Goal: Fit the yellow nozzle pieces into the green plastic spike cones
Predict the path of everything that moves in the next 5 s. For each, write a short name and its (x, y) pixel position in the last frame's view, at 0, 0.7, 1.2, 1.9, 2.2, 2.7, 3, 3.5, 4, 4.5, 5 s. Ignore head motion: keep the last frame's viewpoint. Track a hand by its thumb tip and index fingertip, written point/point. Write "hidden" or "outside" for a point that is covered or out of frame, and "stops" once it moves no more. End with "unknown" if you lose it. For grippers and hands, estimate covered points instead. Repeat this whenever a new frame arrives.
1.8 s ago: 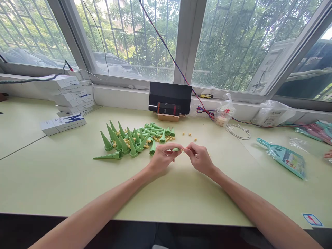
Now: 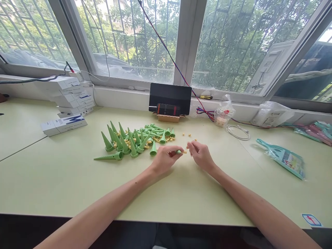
green plastic spike cone: (178, 151) (178, 149) (147, 142) (144, 142) stops
green plastic spike cone: (154, 149) (154, 149) (154, 149) (154, 149) (154, 149) (162, 152) (166, 153) (173, 156) (171, 155) hidden hidden
left hand: (183, 153)/(184, 153) (181, 151)/(183, 154) (150, 146)/(149, 144) (147, 146)/(144, 137) (146, 145)/(142, 140) (159, 153)/(156, 153) (161, 154)/(160, 155) (177, 157)/(173, 158) (174, 154)/(173, 157) (164, 152)/(165, 154) (164, 154)/(167, 156)
right hand: (188, 143)/(190, 152) (192, 142)/(199, 152) (192, 142)/(199, 151) (190, 143)/(196, 152) (191, 143)/(195, 152) (189, 144)/(193, 156) (191, 143)/(194, 156) (190, 144)/(194, 156) (191, 142)/(193, 151) (193, 141)/(194, 149) (201, 134)/(203, 142)

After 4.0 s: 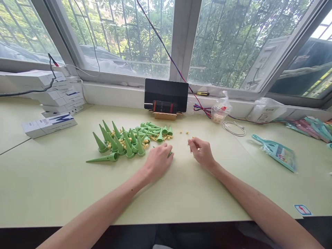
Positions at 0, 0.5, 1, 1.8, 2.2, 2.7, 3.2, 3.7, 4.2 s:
green plastic spike cone: (169, 154) hidden hidden (149, 153) stops
left hand: (172, 153)/(170, 156) (161, 151)/(163, 153) (161, 154)/(165, 155) (173, 157)/(170, 164) (172, 154)/(168, 162) (180, 162)/(176, 170) (184, 169)/(180, 176) (166, 140)/(165, 143) (162, 143)/(162, 141)
right hand: (189, 141)/(191, 149) (191, 139)/(192, 147) (199, 132)/(200, 139) (205, 157)/(207, 157) (206, 157)/(206, 158) (203, 159)/(201, 157) (200, 156)/(198, 156) (182, 143)/(183, 145) (181, 146)/(182, 149)

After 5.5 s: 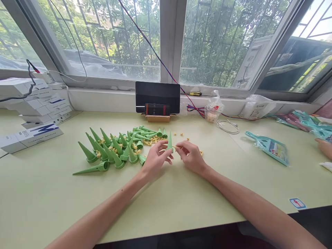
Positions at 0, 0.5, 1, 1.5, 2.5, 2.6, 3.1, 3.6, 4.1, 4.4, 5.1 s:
left hand: (174, 149)/(170, 143) (174, 148)/(172, 143) (174, 150)/(174, 144) (176, 151)/(176, 148) (175, 150)/(174, 146) (175, 151)/(174, 147) (175, 150)/(173, 147) (175, 152)/(172, 147) (176, 153)/(172, 149) stops

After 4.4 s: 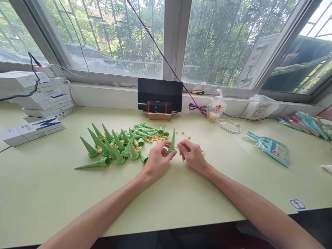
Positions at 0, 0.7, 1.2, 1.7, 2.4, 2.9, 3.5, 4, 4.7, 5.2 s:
left hand: (177, 151)/(173, 147) (176, 150)/(172, 148) (175, 152)/(173, 149) (175, 152)/(176, 148) (174, 148)/(172, 146) (175, 149)/(172, 146) (174, 151)/(173, 146) (175, 149)/(173, 144) (173, 144)/(173, 146) (172, 145)/(173, 145)
right hand: (179, 145)/(179, 150) (176, 147)/(178, 149) (178, 146)/(181, 154) (178, 146)/(180, 153) (177, 148)/(175, 144) (178, 147)/(179, 155) (178, 147)/(178, 155) (179, 144)/(181, 153) (176, 148)/(176, 147) (177, 148)/(177, 151)

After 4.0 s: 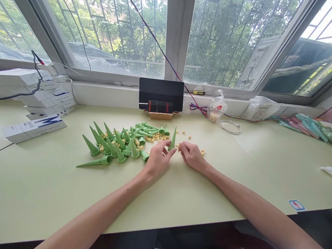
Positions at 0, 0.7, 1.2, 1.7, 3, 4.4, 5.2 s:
left hand: (176, 149)/(174, 144) (173, 143)/(173, 146) (173, 145)/(174, 144) (175, 149)/(176, 146) (174, 145)/(174, 151) (177, 146)/(177, 145) (177, 149)/(177, 146)
right hand: (180, 143)/(181, 153) (177, 147)/(177, 146) (178, 147)/(178, 151) (180, 145)/(185, 154) (179, 146)/(180, 154) stops

